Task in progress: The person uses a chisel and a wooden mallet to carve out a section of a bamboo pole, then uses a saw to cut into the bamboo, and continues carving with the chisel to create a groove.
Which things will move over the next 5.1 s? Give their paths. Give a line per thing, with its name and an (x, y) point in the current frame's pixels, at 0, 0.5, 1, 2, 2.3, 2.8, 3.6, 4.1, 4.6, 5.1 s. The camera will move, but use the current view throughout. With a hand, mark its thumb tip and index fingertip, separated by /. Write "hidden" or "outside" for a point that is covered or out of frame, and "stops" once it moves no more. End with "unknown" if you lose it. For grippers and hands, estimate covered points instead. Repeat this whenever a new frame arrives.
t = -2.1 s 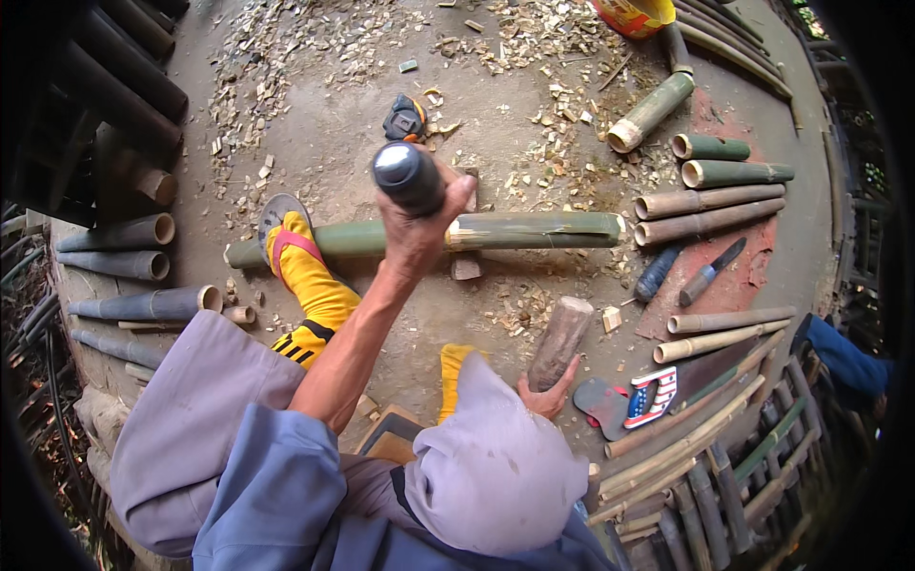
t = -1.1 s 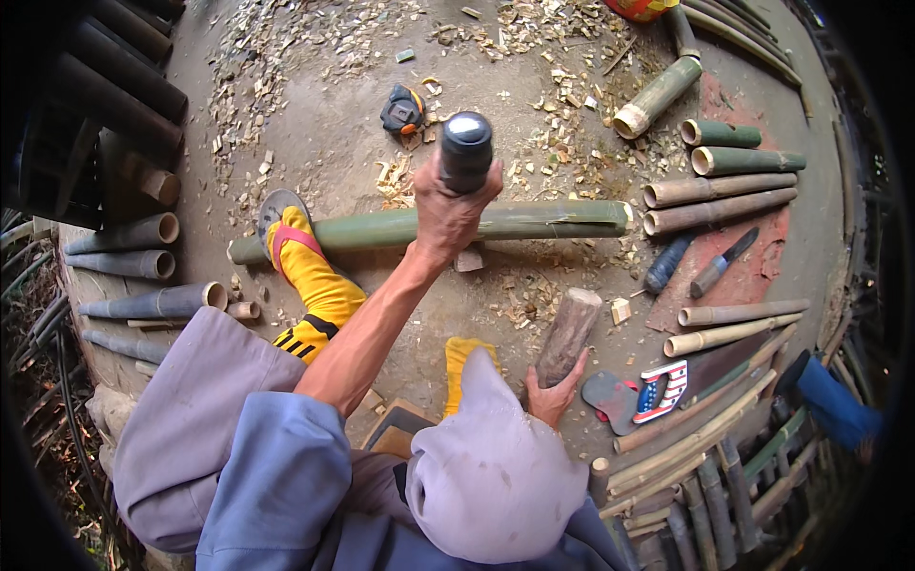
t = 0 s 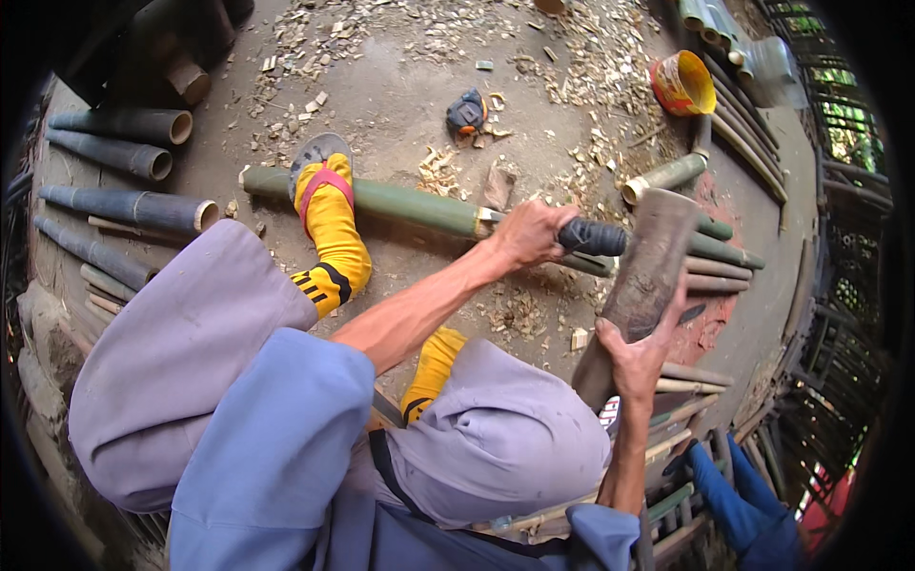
green bamboo pole: (443, 213) (452, 227) (445, 225) (460, 224) (453, 222) (455, 224) (451, 225) (459, 221) (462, 220) (490, 203)
chisel with black handle: (560, 231) (557, 240) (538, 172) (551, 364) (521, 336) (528, 329) (519, 274) (509, 327) (617, 350) (608, 359)
wooden block mallet: (640, 293) (629, 356) (514, 345) stops
left hand: (566, 241)/(565, 222) (486, 237)/(496, 193) (429, 235)/(435, 215) (441, 235)/(455, 197) (583, 272)/(596, 253) (607, 268)/(601, 267) (606, 276)/(606, 276) (596, 276)/(617, 261) (440, 223)/(444, 197) (458, 220)/(469, 183)
right hand: (610, 324)/(681, 270) (584, 371)/(649, 366) (556, 140)/(572, 149) (529, 380)/(549, 363) (511, 357)/(537, 336) (513, 346)/(534, 334) (496, 320)/(494, 309) (489, 347)/(513, 329) (596, 355)/(613, 355) (510, 357)/(549, 338)

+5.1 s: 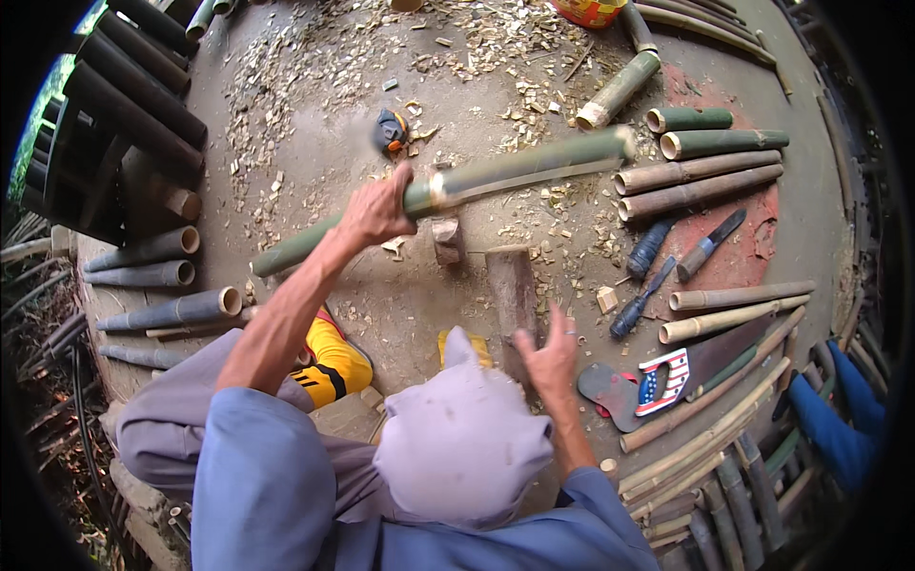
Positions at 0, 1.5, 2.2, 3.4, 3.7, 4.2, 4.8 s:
green bamboo pole: (436, 191) (373, 237) (365, 236) (388, 228) stops
hand saw with flag-patterned handle: (708, 358) (708, 358) (708, 358) (536, 245) (533, 247) (532, 250) (533, 287)
left hand: (412, 219)/(405, 183) (359, 244)/(356, 253) (498, 207)/(497, 201) (491, 229)/(482, 205) (516, 208)/(493, 202) (517, 211)/(492, 205) (515, 212)/(487, 207)
right hand: (531, 335)/(568, 301) (619, 399)/(658, 379) (655, 385)/(682, 376) (545, 372)/(568, 343) (539, 368)/(563, 341) (542, 380)/(562, 351) (538, 418)/(559, 391)

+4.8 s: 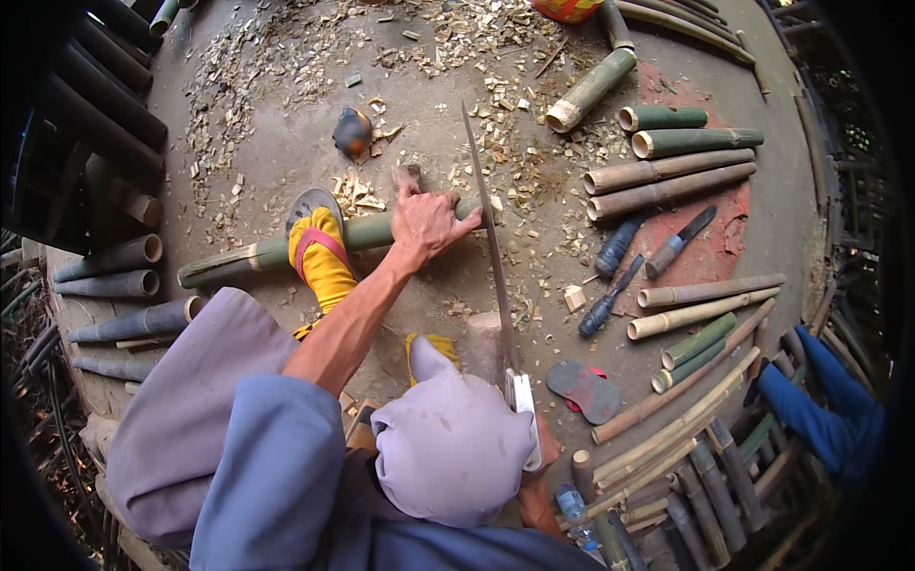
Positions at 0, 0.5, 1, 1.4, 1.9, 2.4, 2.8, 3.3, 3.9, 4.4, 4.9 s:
green bamboo pole: (352, 234) (351, 233) (357, 233) (358, 233) (356, 234) (351, 234) (335, 238) (406, 117) (402, 225) stops
chisel with black handle: (609, 297) (609, 297) (609, 297) (609, 297) (609, 297) (609, 297) (609, 297) (613, 301) (612, 312) (459, 301) (422, 284)
hand saw with flag-patterned handle: (500, 293) (496, 272) (499, 256) (495, 194) (708, 293) (670, 399) (665, 393) stops
left hand: (480, 213)/(452, 207) (483, 212)/(454, 207) (481, 215)/(453, 210) (481, 211)/(458, 210) (474, 206)/(452, 210) (417, 223)/(402, 215) (360, 217)/(366, 221) (438, 223)/(411, 179) (363, 256)/(366, 214) (369, 250)/(365, 214) (422, 310)/(431, 277)
right hand: (510, 418)/(530, 392) (507, 388)/(520, 376) (507, 372)/(522, 345) (507, 304)/(519, 287) (654, 387)/(661, 393) (600, 427)/(620, 422) (578, 378)/(600, 363) (586, 329)/(609, 321) (607, 319)/(615, 318) (482, 335)/(501, 306) (460, 321)/(472, 291)

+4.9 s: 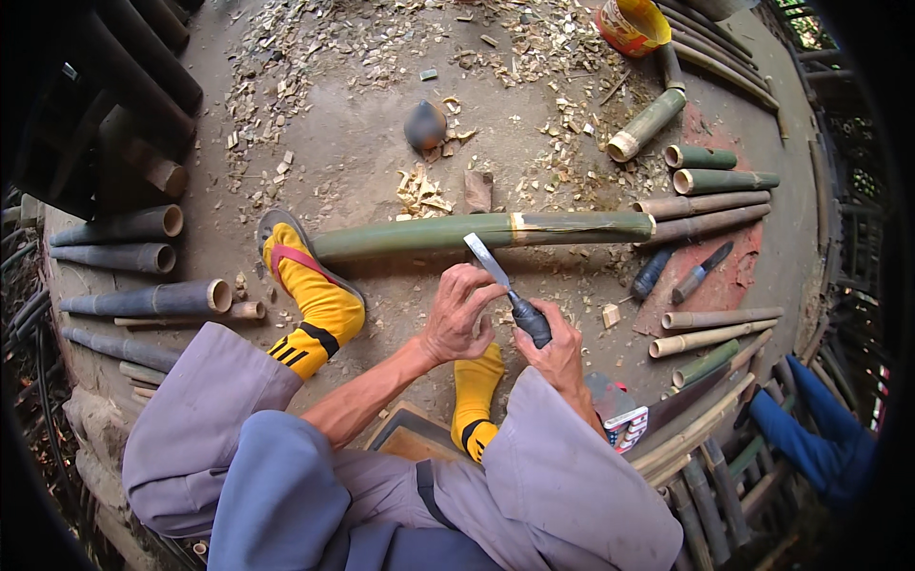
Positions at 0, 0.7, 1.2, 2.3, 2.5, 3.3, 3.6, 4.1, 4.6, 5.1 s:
green bamboo pole: (479, 230) (481, 231) (476, 231) (477, 231) (479, 230) (461, 228) (465, 228) (458, 227) (475, 228) (473, 227)
chisel with black handle: (512, 295) (510, 304) (525, 303) (460, 264) (447, 271) (426, 262) (414, 266) (394, 271) (421, 273) (404, 267)
left hand: (485, 318)/(505, 287) (563, 224)/(564, 217) (558, 222)/(561, 218) (572, 227)/(572, 229) (573, 227)/(575, 228) (503, 230)/(506, 221) (502, 229)/(507, 220) (497, 228)/(500, 220) (517, 233)/(515, 208) (489, 241)/(479, 223)
right hand: (521, 331)/(534, 303) (513, 340)/(529, 309) (524, 339)/(544, 312) (457, 334)/(458, 321) (444, 330)/(446, 322) (432, 327)/(442, 297) (420, 323)/(429, 303) (403, 335)/(398, 323) (419, 323)/(440, 294) (409, 332)/(416, 306)

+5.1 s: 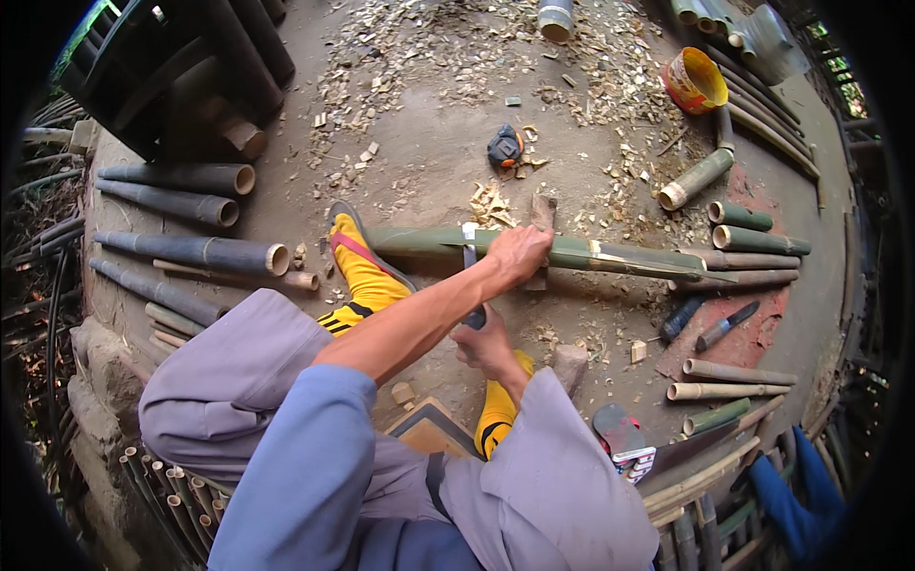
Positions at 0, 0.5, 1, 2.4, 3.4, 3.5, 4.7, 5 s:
green bamboo pole: (529, 248) (536, 251) (530, 249) (563, 250) stops
chisel with black handle: (470, 267) (450, 270) (435, 277) (480, 307) (644, 376) (646, 377) (668, 381) (668, 381)
thin bamboo strip: hidden hidden hidden hidden (239, 92) (223, 102) hidden hidden
left hand: (544, 262)/(538, 244) (545, 254)/(542, 245) (541, 249)/(540, 246) (535, 252)/(533, 239) (257, 53)/(277, 51) (213, 49)/(235, 44) (495, 274)/(486, 255) (479, 262)/(467, 268)
right hand: (456, 330)/(466, 309) (440, 332)/(443, 317) (431, 329)/(430, 322) (462, 338)/(476, 321) (630, 385)/(647, 385) (630, 382)/(647, 380) (667, 203)/(673, 193) (599, 362)/(607, 354)

